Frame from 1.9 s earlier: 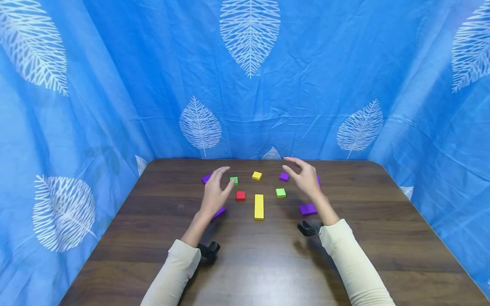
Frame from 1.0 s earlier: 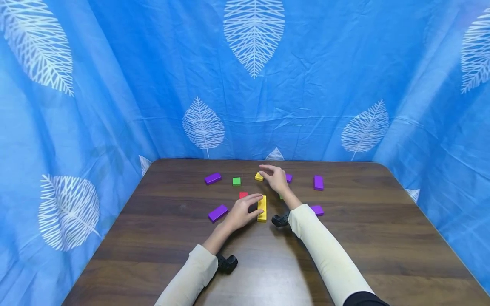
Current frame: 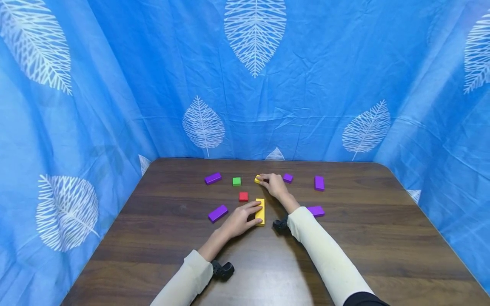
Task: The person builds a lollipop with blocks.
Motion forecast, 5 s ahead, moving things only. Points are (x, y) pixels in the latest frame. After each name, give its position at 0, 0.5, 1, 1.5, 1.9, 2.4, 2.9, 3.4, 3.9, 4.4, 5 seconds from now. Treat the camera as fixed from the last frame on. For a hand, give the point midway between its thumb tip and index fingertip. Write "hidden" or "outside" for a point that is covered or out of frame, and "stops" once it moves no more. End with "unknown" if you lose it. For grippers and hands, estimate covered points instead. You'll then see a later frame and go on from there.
long yellow block: (260, 212) (259, 219) (260, 227) (261, 230) stops
small yellow square block: (259, 179) (260, 187) (259, 199) (260, 208) (260, 208) (261, 211) stops
left hand: (265, 214) (263, 223) (264, 231) (265, 235) stops
right hand: (260, 180) (261, 188) (260, 201) (263, 207) (264, 205) (264, 207) (264, 209) (264, 209) (264, 211) (264, 212) (266, 216)

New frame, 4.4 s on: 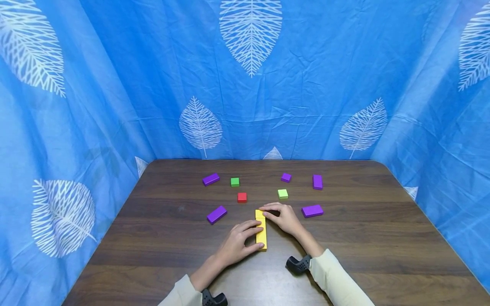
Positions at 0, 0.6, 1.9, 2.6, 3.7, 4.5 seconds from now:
left hand: (265, 239) (263, 237) (261, 239) (261, 239) (261, 239) (232, 214)

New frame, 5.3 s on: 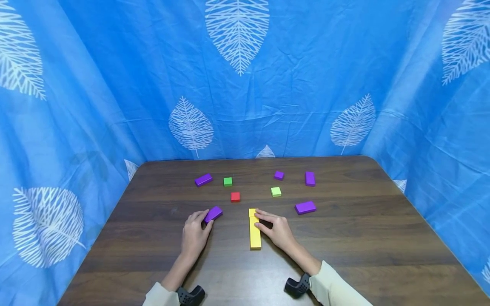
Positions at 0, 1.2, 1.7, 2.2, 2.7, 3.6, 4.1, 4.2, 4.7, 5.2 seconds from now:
purple rectangular block: (213, 214) (243, 204) (244, 204) (250, 204) stops
left hand: (212, 216) (242, 205) (241, 206) (246, 204) (249, 205) stops

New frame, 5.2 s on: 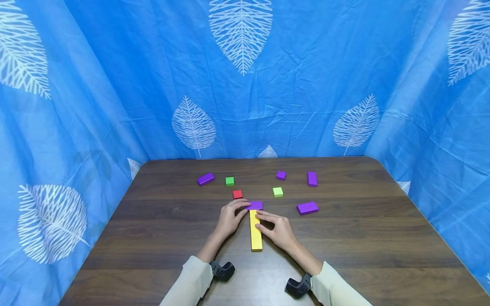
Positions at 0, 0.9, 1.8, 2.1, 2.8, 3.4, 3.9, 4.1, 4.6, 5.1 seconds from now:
red square block: (237, 195) (237, 195) (239, 194) (248, 193) (251, 195) (256, 196) stops
left hand: (250, 207) (236, 192) (240, 193) (248, 192) (250, 191) (256, 193) (257, 194) (257, 195) (257, 195) (252, 190)

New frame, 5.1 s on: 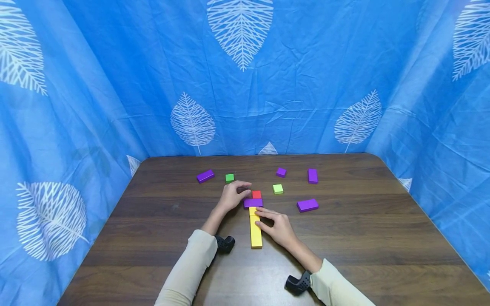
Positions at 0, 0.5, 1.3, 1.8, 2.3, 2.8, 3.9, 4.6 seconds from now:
green square block: (230, 178) (230, 178) (232, 181) (242, 187) (245, 192) stops
left hand: (252, 188) (232, 174) (232, 180) (242, 187) (245, 190) (246, 191) (248, 193) (245, 190)

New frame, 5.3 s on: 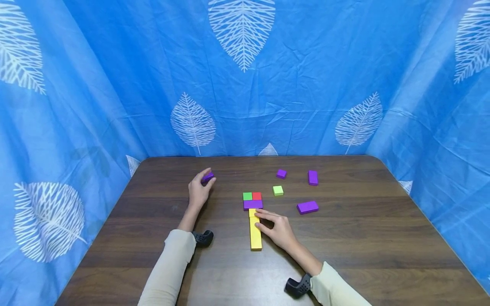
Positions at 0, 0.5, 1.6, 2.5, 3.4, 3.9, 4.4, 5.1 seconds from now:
purple rectangular block: (207, 177) (205, 176) (224, 191) (227, 195) (231, 195) (238, 194) stops
left hand: (214, 174) (202, 176) (220, 193) (227, 195) (233, 195) (239, 193) stops

